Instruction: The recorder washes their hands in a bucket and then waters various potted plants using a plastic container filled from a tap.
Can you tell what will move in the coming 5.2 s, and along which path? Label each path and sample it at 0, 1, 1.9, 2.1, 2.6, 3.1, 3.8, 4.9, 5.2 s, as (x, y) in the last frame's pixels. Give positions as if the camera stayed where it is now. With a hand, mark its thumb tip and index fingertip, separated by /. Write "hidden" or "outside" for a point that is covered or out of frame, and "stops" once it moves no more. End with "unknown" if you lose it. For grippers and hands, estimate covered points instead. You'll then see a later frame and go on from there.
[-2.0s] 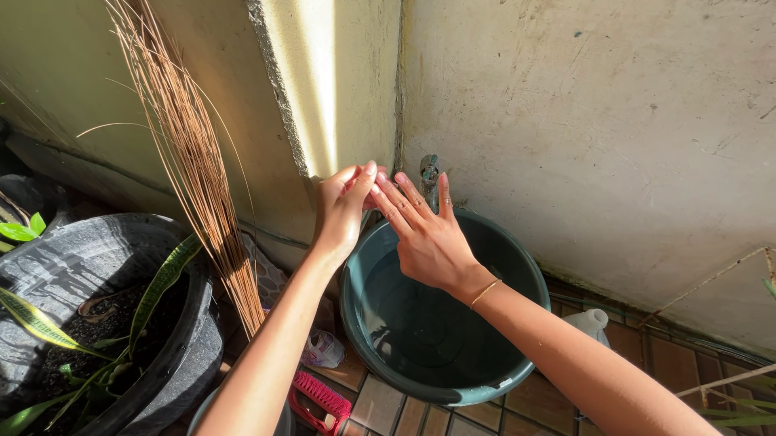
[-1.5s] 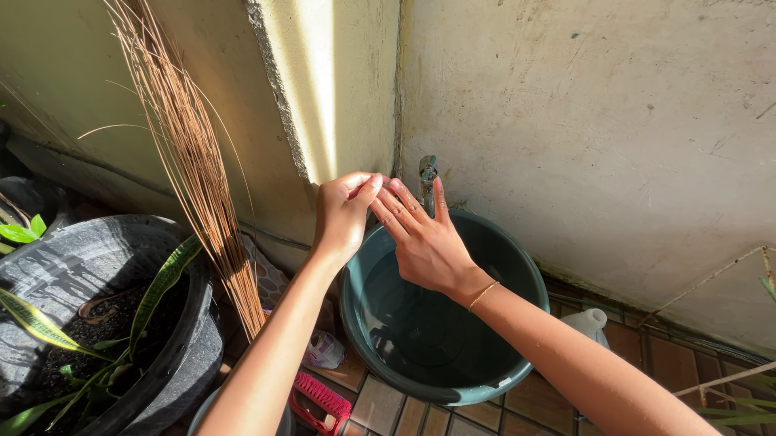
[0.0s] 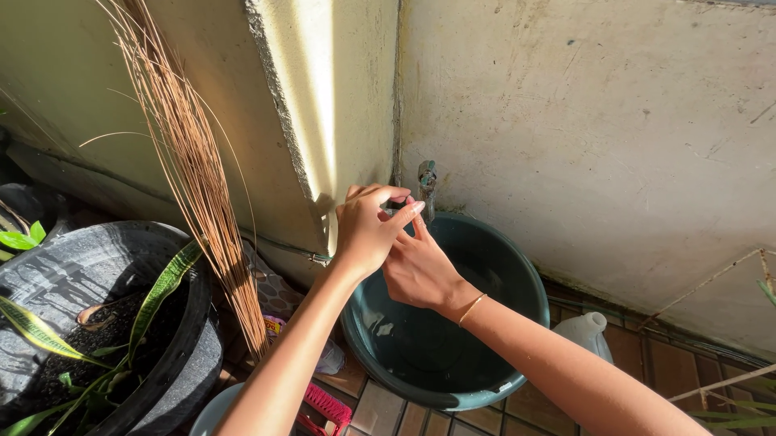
left hand: (418, 208)/(407, 202) (375, 173)/(385, 171) (406, 194)/(390, 214) (390, 179)/(386, 203) (379, 190)/(374, 191) (372, 181)/(375, 187) (386, 174)/(384, 174) (397, 173)/(399, 175) (384, 163)/(384, 164)
right hand: (391, 273)/(374, 242) (388, 266)/(370, 231) (397, 204)/(399, 258) (395, 212)/(398, 217) (414, 241)/(376, 190) (416, 239)/(374, 187) (410, 235)/(366, 206) (406, 246)/(373, 215) (413, 229)/(393, 205)

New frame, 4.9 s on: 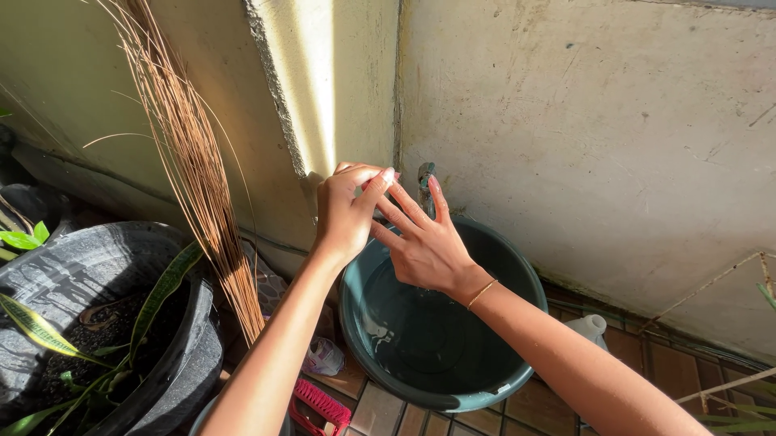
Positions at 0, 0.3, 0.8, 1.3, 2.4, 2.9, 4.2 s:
left hand: (389, 174)/(391, 176) (375, 164)/(376, 165) (391, 176)/(372, 151) (399, 186)/(375, 146) (385, 215)/(432, 193) (388, 240)/(432, 213) (375, 218)/(366, 165)
right hand: (399, 247)/(366, 216) (405, 229)/(385, 206) (391, 174)/(388, 182) (418, 151)/(408, 171) (413, 153)/(402, 160) (398, 171)/(398, 161) (446, 174)/(447, 124)

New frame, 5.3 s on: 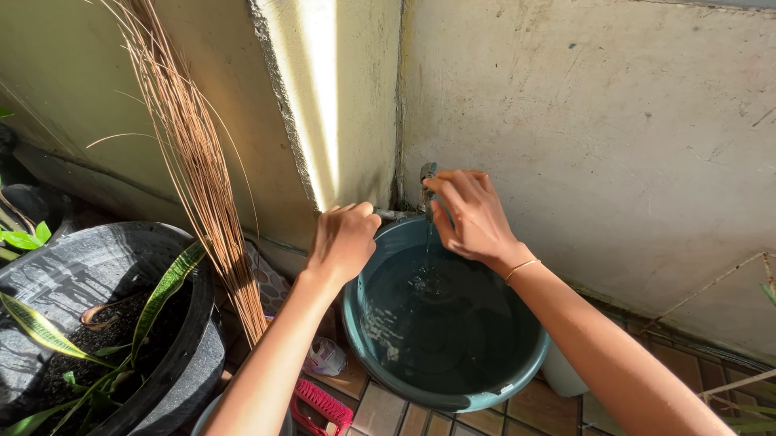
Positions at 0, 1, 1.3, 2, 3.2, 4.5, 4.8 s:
left hand: (361, 227)/(366, 224) (359, 291)/(328, 289) (360, 294)/(331, 282) (358, 299)/(330, 284) (358, 298)/(333, 282) stops
right hand: (437, 206)/(424, 181) (499, 235)/(504, 236) (497, 234)/(505, 236) (497, 235)/(503, 239) (494, 232)/(500, 235) stops

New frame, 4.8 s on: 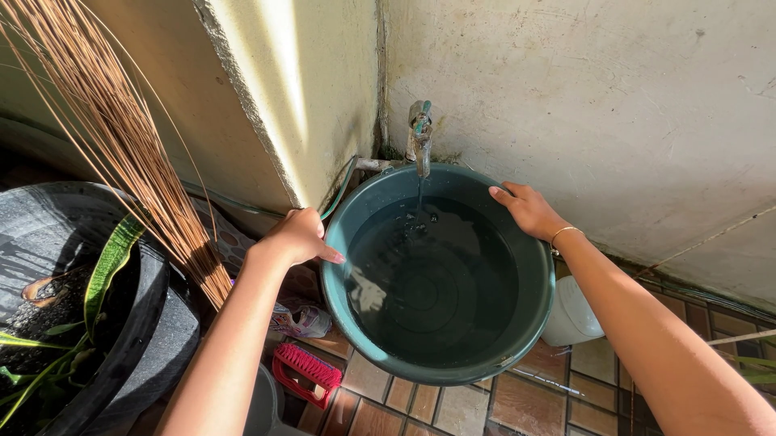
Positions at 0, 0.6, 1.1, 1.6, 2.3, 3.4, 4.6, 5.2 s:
right hand: (492, 186)/(498, 195) (493, 188)/(500, 197) (493, 188)/(500, 200) (493, 188)/(501, 200) (493, 188)/(500, 198) (492, 189)/(501, 203) (492, 190)/(501, 200) (436, 146)/(432, 107)

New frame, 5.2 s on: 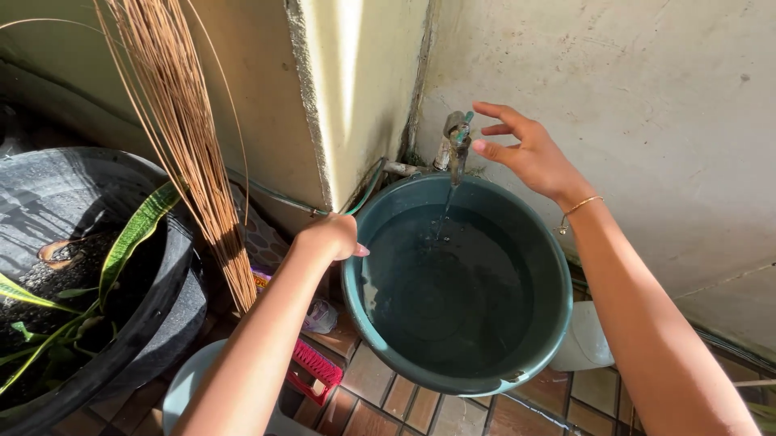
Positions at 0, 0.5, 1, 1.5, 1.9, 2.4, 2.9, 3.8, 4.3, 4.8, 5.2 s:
white plastic jug: (584, 339) (584, 339) (584, 339) (584, 339) (584, 339) (584, 339) (584, 339) outside outside outside outside
teal tap handle: (463, 128) (469, 127) (469, 123) (461, 121) (458, 123) (459, 124) (441, 117) hidden hidden hidden hidden
left hand: (368, 253)/(341, 237) (374, 253)/(346, 236) (372, 251)/(348, 235) (372, 249)/(346, 235) (370, 248)/(344, 235) (370, 246)/(345, 232) (349, 247)/(320, 239) unknown
right hand: (476, 145)/(475, 106) (461, 144)/(470, 117) (468, 110)/(485, 129) (474, 108)/(457, 101) (471, 115)/(454, 104) (477, 120)/(456, 97) (639, 255)/(633, 224) outside outside outside outside

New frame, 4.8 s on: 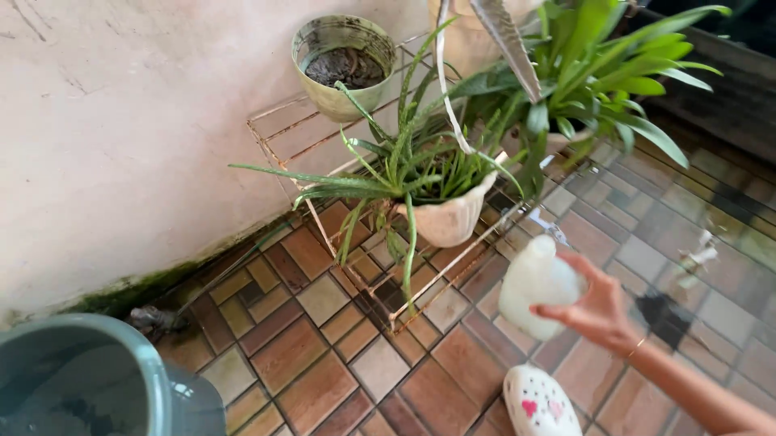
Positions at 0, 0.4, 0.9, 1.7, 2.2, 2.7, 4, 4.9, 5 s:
white plastic jug: (538, 288) (538, 349) (525, 338) (560, 168) (521, 92) (534, 88) (466, 130) outside outside
left hand: (58, 412)/(62, 401) (327, 277)/(311, 265) (383, 218)/(368, 216) (393, 220)/(383, 189) (409, 210)/(405, 173) (410, 206)/(420, 165) (360, 257)/(340, 231) (513, 196)/(490, 185) (569, 189)/(563, 170)
right hand: (534, 308)/(553, 254) (531, 370)/(554, 325) (520, 370)/(540, 341) (570, 210)/(552, 135) (530, 124)/(508, 79) (549, 123)/(514, 82) (498, 166)/(464, 126) outside outside

